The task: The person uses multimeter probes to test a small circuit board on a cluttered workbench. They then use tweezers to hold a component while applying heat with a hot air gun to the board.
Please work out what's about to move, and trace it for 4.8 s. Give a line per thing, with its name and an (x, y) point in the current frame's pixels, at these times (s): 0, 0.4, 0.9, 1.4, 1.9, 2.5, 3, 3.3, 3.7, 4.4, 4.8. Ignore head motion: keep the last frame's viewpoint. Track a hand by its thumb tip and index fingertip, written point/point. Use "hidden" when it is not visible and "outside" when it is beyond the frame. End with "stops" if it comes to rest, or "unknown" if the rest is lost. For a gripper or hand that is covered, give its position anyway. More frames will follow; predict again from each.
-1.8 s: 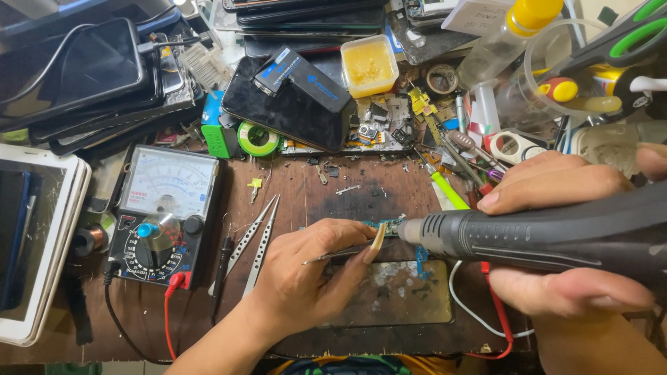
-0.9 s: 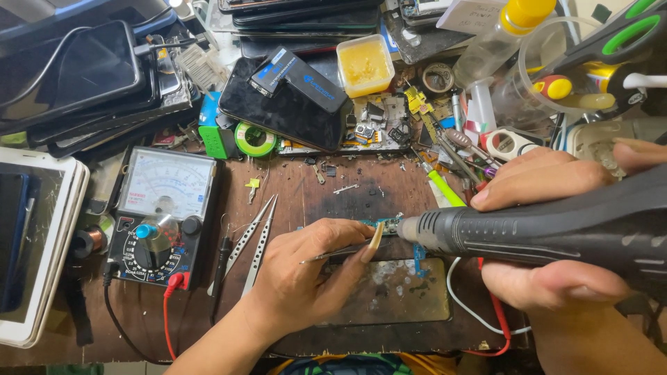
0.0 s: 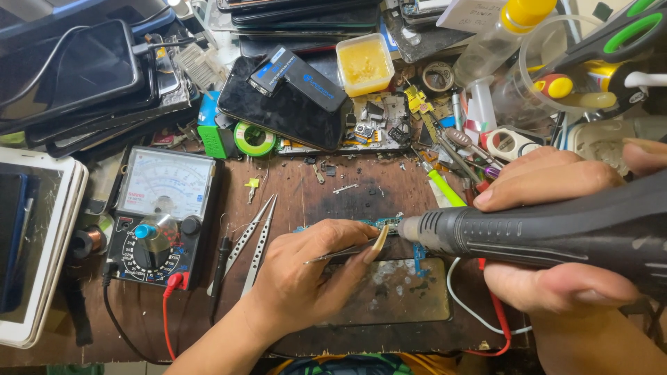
right hand: (604, 295)/(527, 198) (598, 296)/(539, 203) (599, 297)/(529, 198) (606, 296)/(530, 195) (599, 296)/(551, 241) (602, 301)/(516, 203) (600, 299)/(525, 199) (599, 300)/(521, 199) (612, 306)/(525, 195) (619, 308)/(553, 178) (608, 303)/(575, 170)

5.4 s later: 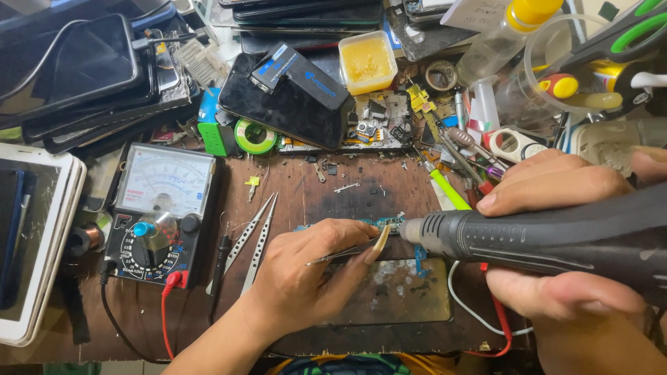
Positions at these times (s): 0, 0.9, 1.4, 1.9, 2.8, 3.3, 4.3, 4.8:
right hand: (613, 309)/(518, 209) (584, 293)/(579, 265) (600, 298)/(562, 223) (598, 298)/(542, 213) (604, 303)/(525, 209) (599, 307)/(528, 197) (602, 314)/(565, 271) (613, 314)/(532, 223)

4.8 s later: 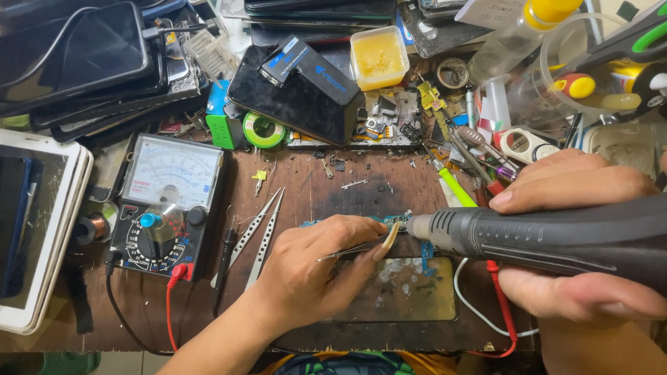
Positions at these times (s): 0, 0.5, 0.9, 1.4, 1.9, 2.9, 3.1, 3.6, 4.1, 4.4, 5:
right hand: (627, 316)/(544, 223) (633, 317)/(531, 221) (627, 315)/(522, 218) (623, 310)/(523, 221) (618, 312)/(556, 214) (618, 304)/(539, 231) (601, 306)/(551, 237) (601, 310)/(572, 247) (609, 300)/(563, 234) (599, 309)/(551, 247) (621, 304)/(536, 200)

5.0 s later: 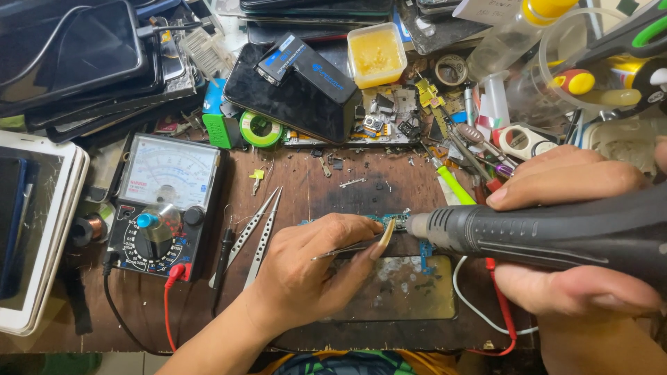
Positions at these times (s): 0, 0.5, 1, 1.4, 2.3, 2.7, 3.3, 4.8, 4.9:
thin metal tweezers: (351, 246) (352, 246) (352, 247) (351, 245) (352, 246) (352, 245) (356, 249) (318, 234) (320, 235)
left hand: (379, 245)/(372, 233) (380, 246)/(373, 233) (379, 244)/(374, 232) (378, 244)/(374, 232) (378, 244)/(374, 232) (378, 244)/(373, 232) (381, 249)/(377, 234) (354, 225)/(344, 216) (356, 226)/(347, 218)
right hand: (622, 304)/(536, 198) (613, 308)/(552, 180) (603, 296)/(571, 225) (607, 312)/(530, 218) (628, 318)/(518, 212) (630, 310)/(520, 218) (628, 318)/(568, 248) (614, 309)/(534, 229) (596, 296)/(567, 255)

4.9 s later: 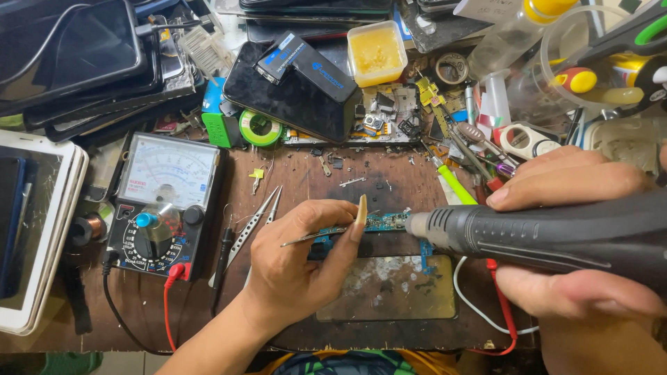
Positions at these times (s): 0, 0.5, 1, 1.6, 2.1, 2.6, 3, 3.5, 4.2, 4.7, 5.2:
black hot air gun: (547, 236) (551, 233) (562, 225) (560, 228) (559, 228) stops
thin metal tweezers: (320, 234) (330, 238) (352, 250) (356, 249) (356, 248) (356, 248) (350, 246) stops
left hand: (356, 226)/(346, 217) (364, 232)/(354, 224) (381, 250)/(376, 237) (382, 250)/(378, 236) (382, 248)/(378, 234) (382, 249)/(378, 235) (378, 243)/(374, 232) stops
right hand: (598, 296)/(568, 254) (621, 303)/(543, 229) (623, 288)/(617, 246) (617, 294)/(587, 232) (609, 290)/(604, 260) (619, 290)/(592, 186) (626, 295)/(615, 174) (624, 295)/(590, 165) (622, 299)/(586, 194) (632, 297)/(606, 146) (633, 302)/(596, 149)

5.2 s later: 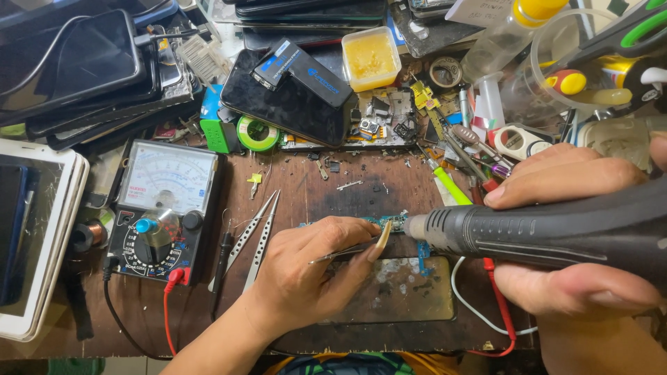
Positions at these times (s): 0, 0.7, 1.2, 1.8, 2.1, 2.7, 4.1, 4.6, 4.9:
thin metal tweezers: (347, 249) (347, 250) (349, 251) (340, 249) (334, 235) (332, 245) (340, 242) stops
left hand: (375, 246)/(371, 234) (377, 246)/(370, 236) (376, 247)/(371, 236) (367, 243)/(365, 232) (356, 236)/(356, 221) (353, 243)/(349, 233) (366, 245)/(362, 228) stops
right hand: (623, 301)/(586, 151) (608, 302)/(583, 223) (617, 297)/(548, 179) (617, 302)/(575, 253) (623, 290)/(531, 210) (610, 288)/(576, 186) (617, 292)/(569, 223) (624, 293)/(533, 210) (611, 288)/(582, 196)

